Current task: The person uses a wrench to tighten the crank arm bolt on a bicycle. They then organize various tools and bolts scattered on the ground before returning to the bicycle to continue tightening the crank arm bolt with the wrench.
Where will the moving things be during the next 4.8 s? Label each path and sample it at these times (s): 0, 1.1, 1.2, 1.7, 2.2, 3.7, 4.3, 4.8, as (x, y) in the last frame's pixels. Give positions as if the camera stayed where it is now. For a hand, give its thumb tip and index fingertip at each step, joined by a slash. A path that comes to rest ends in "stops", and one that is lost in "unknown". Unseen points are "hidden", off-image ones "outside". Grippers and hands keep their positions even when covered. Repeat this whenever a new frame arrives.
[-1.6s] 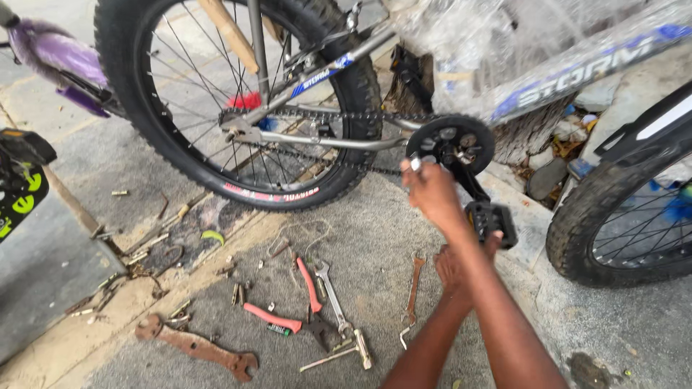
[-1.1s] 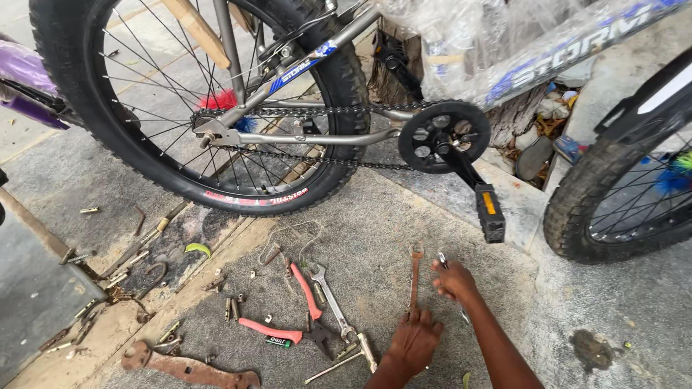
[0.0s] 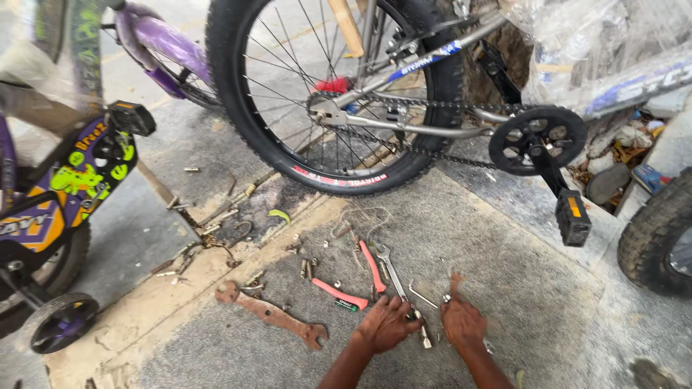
shiny silver open-ended wrench: (467, 322) (408, 286) (408, 279) (417, 300) (398, 286) (306, 320) (319, 320) (323, 315)
pliers with pink-red handles: (374, 301) (346, 276) stops
large flat rusty spanner: (271, 314) (271, 314) (271, 314) (271, 314) (271, 314) (272, 308) (283, 295) (293, 288)
long dull silver wrench: (395, 279) (355, 240) stops
T-handle socket wrench: (419, 327) (376, 265) (378, 264) (376, 271) stops
silver hex key: (423, 296) (388, 318) (388, 318) (388, 318) (388, 318) (388, 318) (388, 318) hidden
left hand: (411, 330)/(424, 325) (374, 278)/(373, 279) (369, 281)/(367, 277) (352, 275)/(353, 276) (310, 267)/(302, 260) (262, 297)/(257, 289) (223, 296)/(227, 287) (283, 280)/(273, 268)
right hand: (443, 306)/(453, 306) (401, 277)/(406, 287) (400, 275)/(401, 284) (414, 280)/(408, 282) (393, 264)/(391, 263) (287, 327)/(296, 310) (293, 318)/(302, 310) (302, 313)/(305, 299)

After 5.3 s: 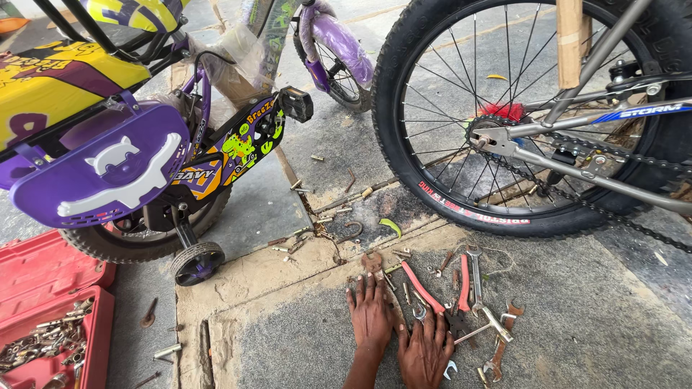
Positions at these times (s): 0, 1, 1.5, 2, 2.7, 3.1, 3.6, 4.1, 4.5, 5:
shiny silver open-ended wrench: (434, 340) (438, 325) (439, 324) (443, 324) (447, 324) (443, 324) (471, 326) (479, 299) (473, 301) (476, 306)
left hand: (384, 298)/(378, 279) (391, 305)/(386, 280) (403, 263)/(409, 257) (407, 252)/(405, 242) (409, 268)/(398, 252) (417, 285)/(399, 266) (417, 284)/(408, 267) (417, 286)/(413, 272) (420, 286)/(422, 266) (431, 285)/(431, 280)
right hand: (403, 327)/(417, 326) (417, 315)/(429, 307) (420, 315)/(431, 307) (424, 314)/(434, 307) (425, 312)/(438, 305) (428, 316)/(434, 305) (463, 309)/(463, 295) (459, 284)/(464, 286) (448, 285)/(458, 278) (455, 288)/(462, 277)

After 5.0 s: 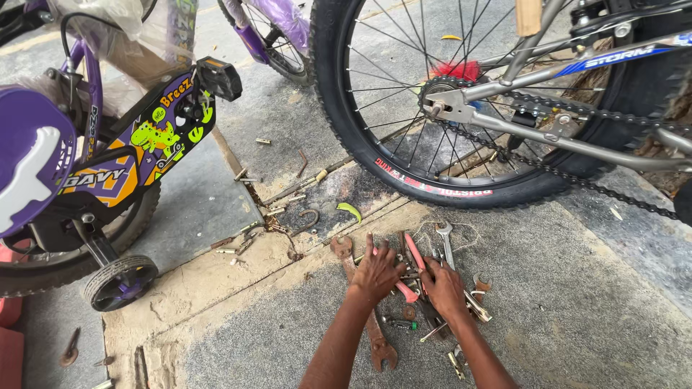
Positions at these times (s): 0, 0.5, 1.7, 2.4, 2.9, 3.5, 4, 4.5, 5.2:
shiny silver open-ended wrench: (443, 287) (447, 287) (466, 295) (485, 303) (448, 308) (523, 332) (516, 335) (493, 307) (535, 330)
pliers with pink-red handles: (422, 294) (433, 289) (444, 291) (447, 296) stops
long dull silver wrench: (449, 256) (449, 256) (449, 256) (449, 256) (449, 256) (449, 256) (476, 278) (472, 276) (532, 297)
T-handle socket wrench: (475, 306) (475, 306) (475, 306) (475, 306) (475, 306) (484, 327) hidden hidden (479, 310)
left hand: (395, 272)/(395, 266) (397, 272)/(414, 253) (420, 284)/(422, 268) (429, 287)/(414, 261) (406, 278)/(400, 268) (482, 339)/(462, 298) (479, 341)/(465, 301) (481, 348)/(462, 300) (461, 335)/(465, 303)
right hand: (421, 271)/(427, 257) (427, 266)/(429, 261) (458, 271)/(450, 268) (472, 291)/(469, 280) (440, 297)/(434, 287) (485, 302)/(498, 300) (473, 310)/(489, 306) (463, 294)/(479, 283) (519, 312)/(518, 311)

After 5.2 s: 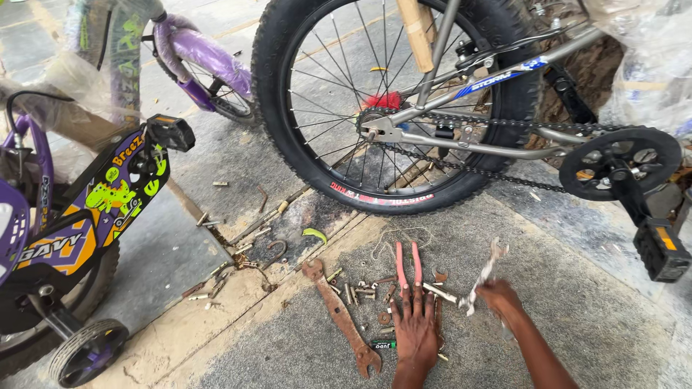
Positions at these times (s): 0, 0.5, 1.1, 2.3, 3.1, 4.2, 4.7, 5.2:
shiny silver open-ended wrench: (492, 304) (466, 328) (455, 317) (443, 344) (472, 323) (515, 278) (416, 299) (405, 302)
long dull silver wrench: (483, 276) (448, 298) (435, 285) stops
green-handled screwdriver: (383, 345) (383, 345) (395, 347) hidden hidden (371, 297) stops
left hand: (430, 320)/(429, 292) (426, 314)/(419, 289) (415, 299)/(405, 280) (400, 346)/(392, 320) (388, 329)/(378, 315) (491, 262)/(482, 244) (394, 277)/(389, 266) (372, 286)/(369, 278)
right hand: (477, 291)/(476, 291) (446, 316)/(453, 307) (430, 313)/(439, 306) (425, 339)/(427, 321) (465, 308)/(468, 301) (497, 267)/(498, 263) (403, 275)/(398, 268) (387, 303)/(385, 279)

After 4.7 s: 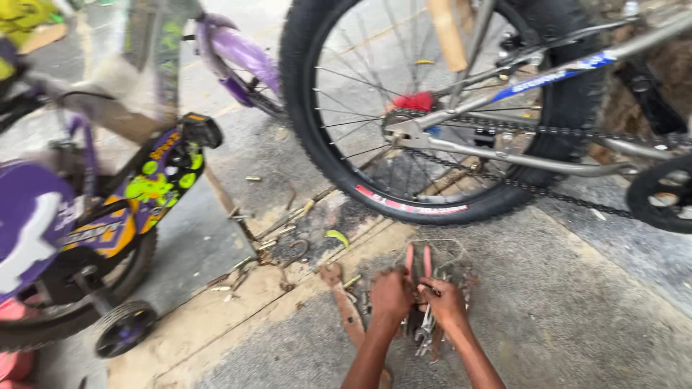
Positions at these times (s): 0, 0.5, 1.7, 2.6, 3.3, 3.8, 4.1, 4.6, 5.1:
shiny silver open-ended wrench: (435, 313) (422, 316) (420, 310) (331, 308) (309, 300) (301, 274) (312, 240) (274, 225) (263, 181)
left hand: (411, 288)/(407, 275) (388, 293)/(385, 284) (345, 260)/(348, 251) (211, 275)/(208, 256) (232, 294)/(224, 265) (263, 267)/(262, 258) (233, 228)/(234, 216) (233, 208)/(235, 197) (229, 202)/(230, 193)
right hand: (423, 285)/(418, 276) (401, 314)/(401, 288) (402, 310)/(401, 280) (311, 309)/(313, 290) (290, 294)/(294, 289) (286, 271)/(289, 262) (295, 236)/(295, 227) (267, 224)/(257, 212) (254, 184)/(253, 173)

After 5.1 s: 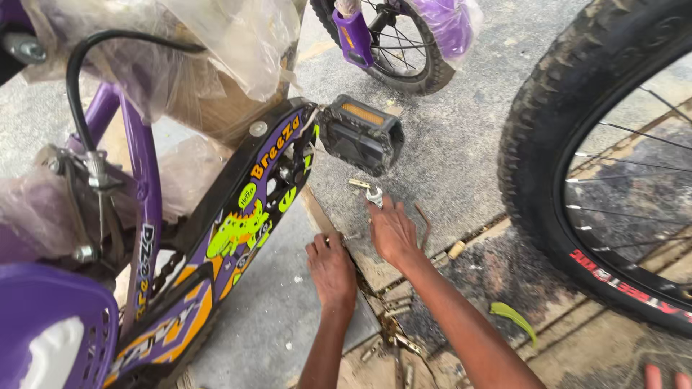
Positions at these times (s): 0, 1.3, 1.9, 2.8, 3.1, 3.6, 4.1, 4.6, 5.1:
shiny silver open-ended wrench: (388, 219) (430, 245) (448, 293) (547, 324) (545, 324) (554, 326) (552, 329) (506, 352) (495, 357)
brass-coloured bolt: (359, 184) (409, 230) hidden hidden hidden hidden hidden hidden hidden
short beige cylindrical piece: (456, 250) (456, 250) (473, 284) (517, 303) (510, 303) (516, 308) (515, 311) (471, 334) (462, 346)
left hand: (338, 252)/(337, 237) (353, 245)/(348, 237) (412, 296)/(413, 281) (420, 279)/(443, 252) (416, 297)/(441, 252) (417, 285)/(433, 265) (455, 302)/(462, 298) (393, 300)/(392, 294) (399, 330)/(405, 315)
right hand: (375, 224)/(369, 203) (422, 244)/(422, 236) (448, 301)/(440, 288) (548, 322)/(526, 293) (545, 328)/(524, 302) (529, 320)/(526, 307) (523, 323)/(527, 316) (484, 351)/(489, 334) (481, 356)/(476, 338)

